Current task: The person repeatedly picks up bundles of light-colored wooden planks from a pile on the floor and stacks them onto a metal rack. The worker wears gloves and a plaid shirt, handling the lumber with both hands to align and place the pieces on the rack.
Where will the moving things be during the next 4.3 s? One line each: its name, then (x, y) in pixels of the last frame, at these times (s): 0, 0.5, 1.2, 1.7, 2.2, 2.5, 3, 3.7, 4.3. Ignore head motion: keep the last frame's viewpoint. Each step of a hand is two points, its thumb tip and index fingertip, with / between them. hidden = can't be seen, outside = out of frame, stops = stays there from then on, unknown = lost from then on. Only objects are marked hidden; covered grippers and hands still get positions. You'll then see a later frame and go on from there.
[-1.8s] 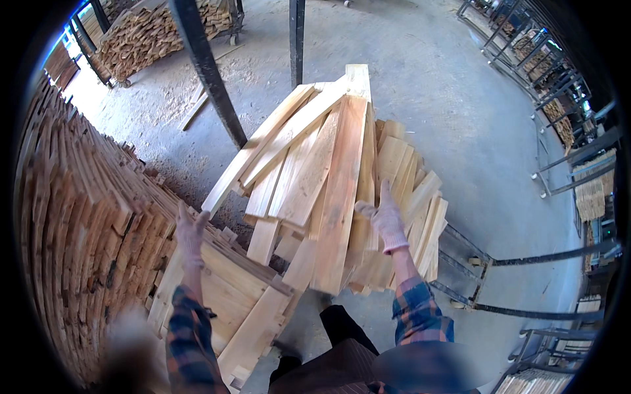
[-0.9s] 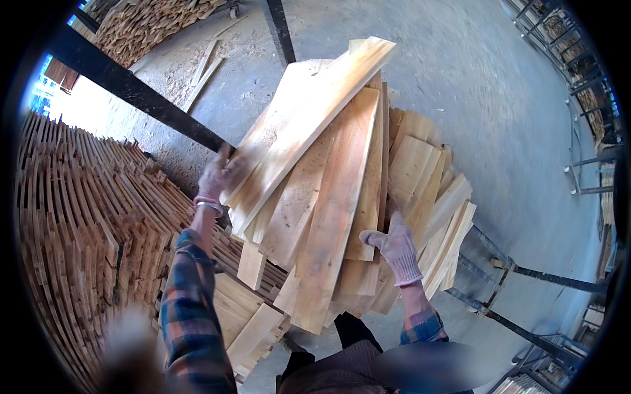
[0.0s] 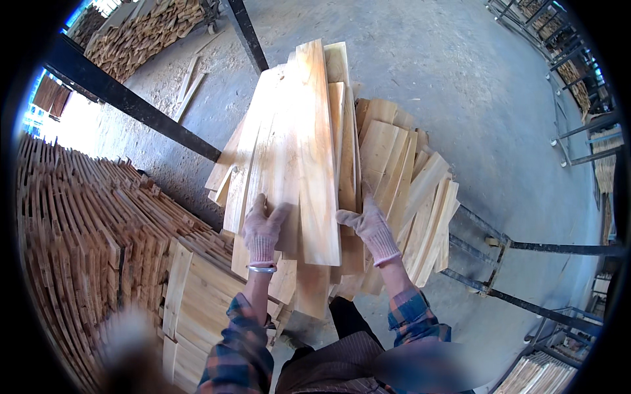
bundle of light wooden planks: (337, 167) (334, 174) (330, 259) (327, 243) (163, 300) (115, 315) (174, 326) (197, 368) (197, 371)
pale pinkish plank: (286, 167) hidden hidden hidden hidden hidden hidden hidden (187, 373)
reddish-brown plank: (335, 177) (354, 199) (351, 287) (355, 272) (221, 336) (120, 302) (195, 351) (200, 362) (189, 367)
wide yellowish plank: (317, 153) (321, 158) (312, 255) (312, 249) (137, 276) (103, 326) (164, 301) (191, 372) (189, 376)
left hand: (286, 205)/(261, 196) (313, 197)/(303, 201) (312, 296)/(308, 283) (320, 310)/(301, 281) (215, 390)/(174, 346) (190, 379)/(163, 358) (197, 352)/(180, 339) (197, 379)/(197, 373) (208, 383)/(210, 377)
right hand: (344, 208)/(363, 185) (356, 195)/(362, 193) (349, 293)/(357, 276) (365, 296)/(362, 277) (251, 356)/(248, 318) (187, 370)/(177, 335) (197, 347)/(181, 318) (204, 369)/(201, 353) (199, 382)/(181, 368)

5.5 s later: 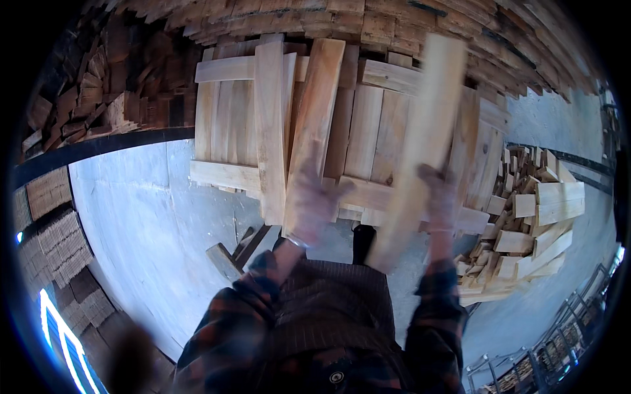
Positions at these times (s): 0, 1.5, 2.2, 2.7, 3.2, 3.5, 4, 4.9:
bundle of light wooden planks: (330, 133) (320, 131) (281, 126) (283, 131) (283, 123) (282, 124) (302, 130) (306, 129)
pale pinkish plank: (270, 128) (270, 128) (227, 125) (227, 125) (205, 118) (227, 123) (233, 118) (229, 115)
reddish-brown plank: (312, 133) (208, 121) (208, 121) (208, 121) (208, 121) (208, 121) (208, 121) (220, 123)
wide yellowish plank: (422, 153) (481, 167) stops
left hand: (348, 183)/(313, 143) (269, 158)/(239, 129) (234, 133)/(220, 126) (226, 129)/(225, 124) (203, 126)/(204, 121) (226, 134)/(226, 128) (231, 128)/(228, 120) (263, 168)/(265, 164)
right hand: (426, 169)/(431, 153) (324, 159)/(358, 122) (290, 152)/(323, 116) (290, 151)/(321, 115) (292, 154)/(324, 118) (292, 154)/(322, 116) (310, 156)/(347, 124) (308, 155)/(344, 122)

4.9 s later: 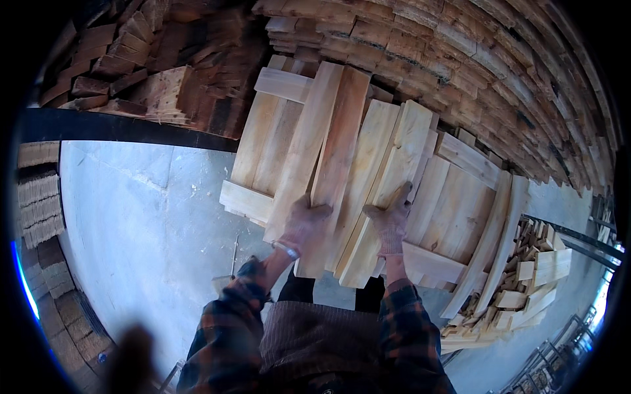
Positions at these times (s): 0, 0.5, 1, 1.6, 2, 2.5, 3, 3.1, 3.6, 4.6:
bundle of light wooden planks: (389, 189) (390, 191) (387, 194) (353, 175) (356, 178) (362, 181) (343, 175) (332, 168) (348, 174) (362, 176)
pale pinkish plank: (304, 148) (304, 148) (304, 148) (304, 148) (304, 148) (304, 138) (244, 154) (247, 155) (254, 158) (310, 148)
reddish-brown plank: (333, 167) (245, 135) (244, 135) (255, 124) (263, 114) (269, 109) (269, 109) (269, 109) (269, 109) (259, 120)
left hand: (328, 216)/(325, 210) (244, 174)/(246, 167) (245, 164)/(240, 159) (244, 145)/(250, 147) (254, 151)/(246, 138) (291, 161)/(276, 143) (237, 171)/(241, 163) (238, 173)/(243, 164) (251, 178)/(257, 167) (248, 146)/(245, 145)
right hand: (369, 209)/(411, 186) (373, 210)/(415, 189) (375, 209)/(416, 187) (329, 195)/(374, 174) (332, 200)/(377, 175) (342, 201)/(380, 175) (333, 201)/(366, 175) (320, 193)/(352, 168) (334, 194)/(367, 166) (346, 190)/(378, 170)

